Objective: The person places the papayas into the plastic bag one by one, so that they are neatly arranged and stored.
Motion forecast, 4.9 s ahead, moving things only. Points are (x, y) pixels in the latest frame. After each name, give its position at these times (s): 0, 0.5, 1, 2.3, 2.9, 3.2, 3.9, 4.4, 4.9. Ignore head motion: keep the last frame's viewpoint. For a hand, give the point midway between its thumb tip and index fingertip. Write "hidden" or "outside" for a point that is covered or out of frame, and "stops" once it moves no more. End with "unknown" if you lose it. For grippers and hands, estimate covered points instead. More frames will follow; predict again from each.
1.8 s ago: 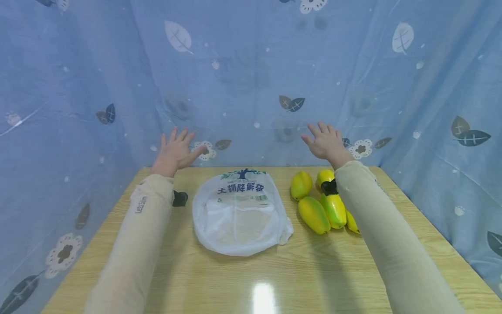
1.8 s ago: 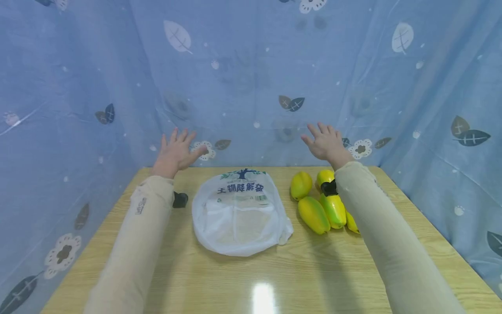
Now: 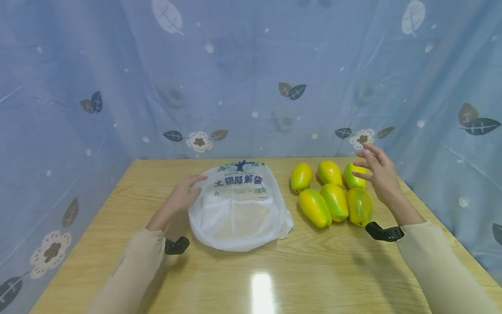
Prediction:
yellow-green papaya: (359, 207) (359, 207) (359, 207) (358, 202) (360, 189) (356, 179) (331, 163) (311, 159) (284, 161)
right hand: (366, 147) (391, 166) (388, 184) (372, 195) (383, 184) (380, 174) (351, 156) (330, 150) (301, 153)

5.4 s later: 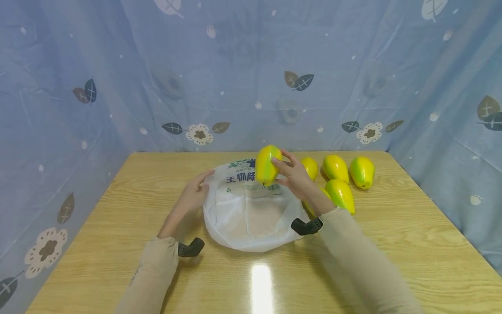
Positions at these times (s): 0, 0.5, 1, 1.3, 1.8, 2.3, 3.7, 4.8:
yellow-green papaya: (267, 165) (250, 175) (236, 186) (230, 189) (228, 189) stops
right hand: (279, 154) (259, 164) (242, 175) (235, 177) (236, 176) (235, 177) (320, 155) (372, 177)

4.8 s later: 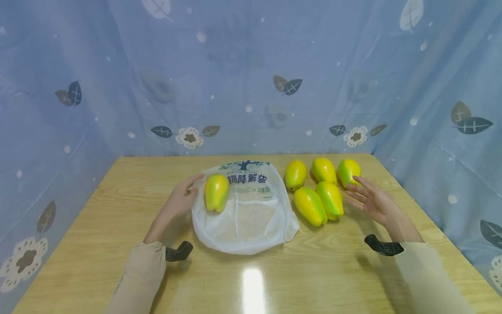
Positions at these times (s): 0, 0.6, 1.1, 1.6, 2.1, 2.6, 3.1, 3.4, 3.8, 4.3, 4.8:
yellow-green papaya: (330, 200) (330, 200) (330, 199) (334, 188) (321, 174) (294, 169) (265, 175) (253, 180) (245, 189) (242, 190) (242, 192)
right hand: (359, 179) (342, 188) (339, 190) (347, 180) (333, 166) (305, 160) (273, 165) (259, 170) (248, 179) stops

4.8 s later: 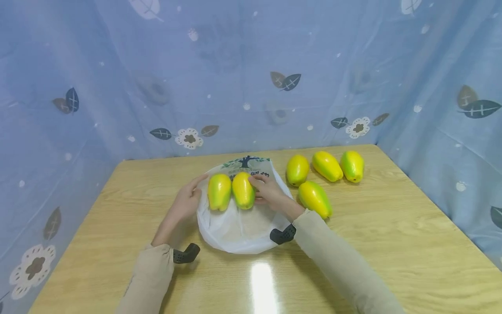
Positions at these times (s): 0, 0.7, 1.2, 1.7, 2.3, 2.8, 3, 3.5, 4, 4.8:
yellow-green papaya: (315, 200) (315, 200) (315, 200) (315, 200) (315, 200) (315, 200) (313, 199) (312, 201) (311, 200) (284, 167)
right hand: (252, 177) (254, 172) (262, 170) (284, 155) (332, 153) (327, 182) (323, 187) (321, 189) (321, 191) (296, 161)

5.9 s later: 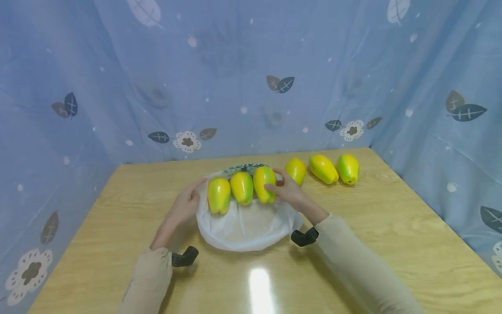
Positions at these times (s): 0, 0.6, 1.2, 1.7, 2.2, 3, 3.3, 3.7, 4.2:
yellow-green papaya: (347, 169) (347, 169) (347, 169) (347, 169) (347, 169) (347, 169) (350, 169) (352, 170) (359, 165)
right hand: (271, 178) (270, 179) (289, 171) (332, 162) (371, 163) (366, 164) (358, 163) (359, 164) (362, 158)

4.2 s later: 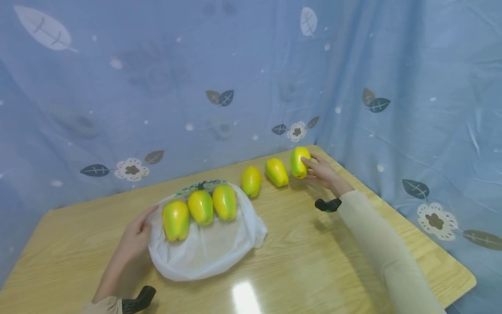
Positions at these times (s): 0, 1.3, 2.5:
yellow-green papaya: (300, 162) (223, 197) (182, 243)
right hand: (307, 155) (231, 188) (191, 230)

